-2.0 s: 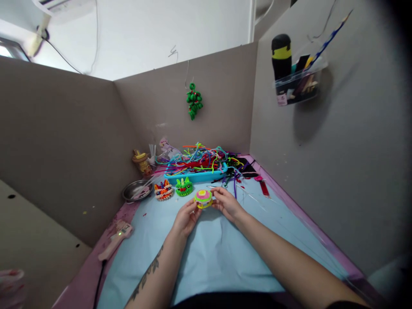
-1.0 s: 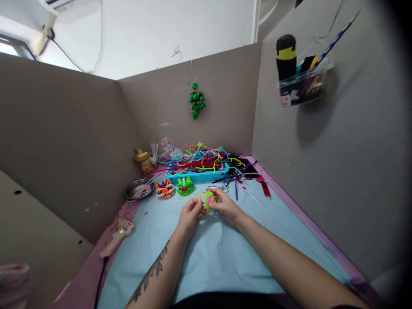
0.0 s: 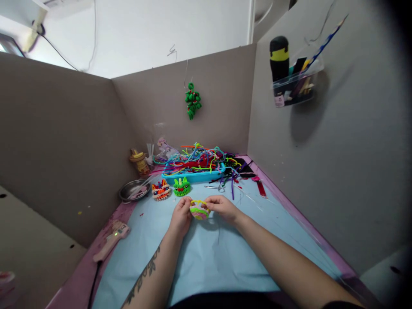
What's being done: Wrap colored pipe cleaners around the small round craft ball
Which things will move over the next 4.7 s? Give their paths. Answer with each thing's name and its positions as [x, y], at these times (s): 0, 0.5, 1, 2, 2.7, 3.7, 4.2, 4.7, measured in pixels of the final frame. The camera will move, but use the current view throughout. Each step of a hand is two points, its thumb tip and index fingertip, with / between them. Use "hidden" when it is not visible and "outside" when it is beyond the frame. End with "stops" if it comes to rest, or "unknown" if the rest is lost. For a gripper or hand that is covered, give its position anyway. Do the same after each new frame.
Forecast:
yellow, pink and green pipe cleaner ball: [200, 210] [199, 202] [199, 198] [187, 189] [181, 189] [183, 192] [188, 194] [191, 196]
left hand: [191, 199]/[191, 202] [188, 197]/[190, 193] [203, 207]/[193, 191] [187, 190]/[183, 186] [177, 188]/[180, 187] [178, 187]/[188, 189] [185, 190]/[181, 190] [181, 189]/[185, 192]
right hand: [205, 205]/[202, 208] [205, 204]/[202, 199] [200, 208]/[195, 204] [223, 162]/[221, 164] [213, 170]/[210, 175] [209, 161]/[207, 160] [201, 146]/[198, 147] [203, 166]/[201, 169]

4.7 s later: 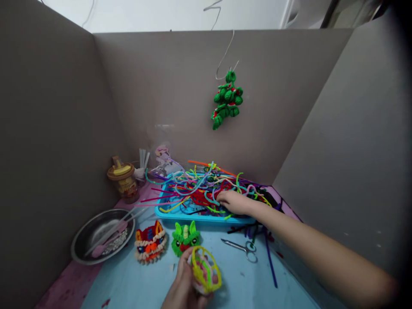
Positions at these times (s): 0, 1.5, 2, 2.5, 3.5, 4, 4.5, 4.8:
yellow, pink and green pipe cleaner ball: [205, 270] [191, 261] [191, 259] [191, 257] outside outside outside outside
light blue pipe cleaner: hidden [237, 161] [245, 176] [257, 218] outside outside hidden hidden
left hand: [190, 258]/[191, 247] [181, 259]/[185, 240] [180, 255]/[184, 244] [176, 260]/[185, 239] outside outside outside outside
right hand: [221, 202]/[218, 207] [232, 141]/[233, 142] [242, 157]/[235, 157] [261, 188]/[262, 172] outside outside outside outside

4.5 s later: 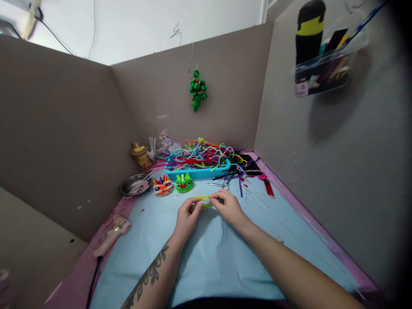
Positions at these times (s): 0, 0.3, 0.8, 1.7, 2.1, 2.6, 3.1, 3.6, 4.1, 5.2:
yellow, pink and green pipe cleaner ball: [205, 203] [206, 201] [202, 202] [201, 199] [199, 197] [198, 198] [199, 201] [201, 201] [202, 203] [205, 205]
light blue pipe cleaner: hidden hidden hidden [261, 236] [266, 241] [263, 236] [270, 240] [269, 237] hidden hidden
left hand: [202, 204]/[203, 203] [203, 204]/[203, 202] [204, 206]/[204, 205] [203, 206]/[206, 207] [201, 207]/[206, 204] [202, 207]/[206, 205] [203, 207]/[206, 206] [200, 204]/[195, 199] [204, 208]/[203, 209] [201, 207]/[201, 206]
right hand: [213, 199]/[209, 201] [212, 200]/[209, 203] [211, 201]/[209, 204] [209, 201]/[207, 204] [203, 201]/[207, 203] [204, 203]/[207, 205] [209, 204]/[208, 207] [209, 204]/[207, 206] [208, 206]/[204, 208] [211, 202]/[211, 205]

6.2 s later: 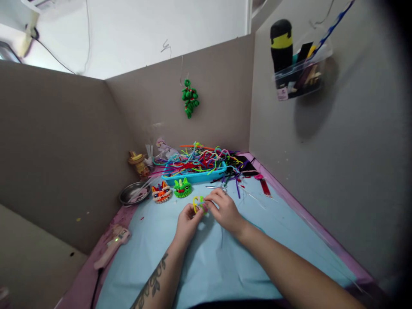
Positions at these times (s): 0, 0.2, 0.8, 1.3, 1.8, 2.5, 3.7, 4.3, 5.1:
yellow, pink and green pipe cleaner ball: [199, 205] [195, 202] [195, 202] [197, 203] [188, 196] [194, 197] [197, 204] [191, 213] [190, 210]
light blue pipe cleaner: hidden hidden [212, 208] [232, 207] [220, 203] [215, 189] [215, 194] [207, 197] [204, 194]
left hand: [203, 210]/[200, 213] [198, 207]/[197, 200] [193, 204]/[191, 199] [192, 204]/[189, 199] [184, 202]/[181, 194] [193, 209]/[190, 198] [199, 211]/[191, 200] [190, 215]/[191, 208] [195, 217]/[193, 210]
right hand: [208, 201]/[204, 201] [205, 207]/[199, 208] [207, 206]/[203, 209] [207, 204]/[205, 203] [197, 218]/[191, 215] [204, 200]/[204, 197] [202, 207]/[205, 210] [195, 207]/[203, 213] [194, 209]/[200, 215]

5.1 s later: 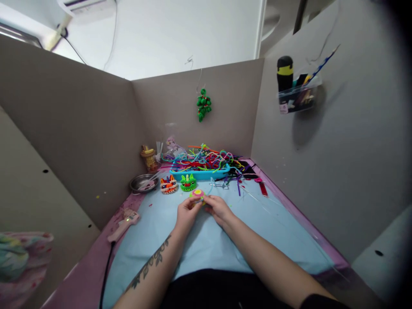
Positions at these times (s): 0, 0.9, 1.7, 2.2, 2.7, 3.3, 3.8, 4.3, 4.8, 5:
light blue pipe cleaner: [212, 185] [215, 185] [214, 187] [212, 193] [209, 187] [210, 189] [209, 190] [207, 191] [207, 189] [210, 194]
left hand: [203, 203]/[200, 198] [202, 201]/[200, 197] [199, 200]/[196, 195] [194, 199]/[192, 194] [193, 197]/[190, 193] [196, 199]/[194, 195] [196, 199]/[194, 195] [194, 199]/[193, 195] [195, 199]/[192, 194] [197, 201]/[194, 196]
right hand: [202, 196]/[206, 202] [201, 196]/[207, 203] [204, 194]/[204, 200] [219, 191]/[215, 188] [216, 187]/[211, 189] [213, 189]/[209, 191] [213, 189]/[209, 192] [202, 197]/[200, 203] [198, 208]/[197, 200] [193, 211]/[193, 214]

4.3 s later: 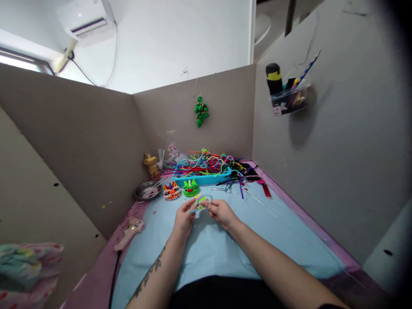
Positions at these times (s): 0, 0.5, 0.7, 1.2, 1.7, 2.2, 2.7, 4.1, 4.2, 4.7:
yellow, pink and green pipe cleaner ball: [202, 203] [195, 201] [194, 199] [192, 199] [196, 200] [193, 199] [193, 199] [196, 198] [196, 199] [201, 201]
light blue pipe cleaner: [209, 197] [208, 195] [212, 199] [207, 226] [219, 220] [212, 224] [212, 203] [207, 197] [208, 191] [212, 196]
right hand: [204, 202]/[203, 209] [201, 214]/[200, 206] [196, 217]/[196, 220] [207, 199]/[205, 199] [205, 203]/[205, 205] [196, 221]/[191, 221] [206, 202]/[205, 201] [202, 202]/[201, 201] [202, 202]/[203, 203] [208, 197]/[210, 202]

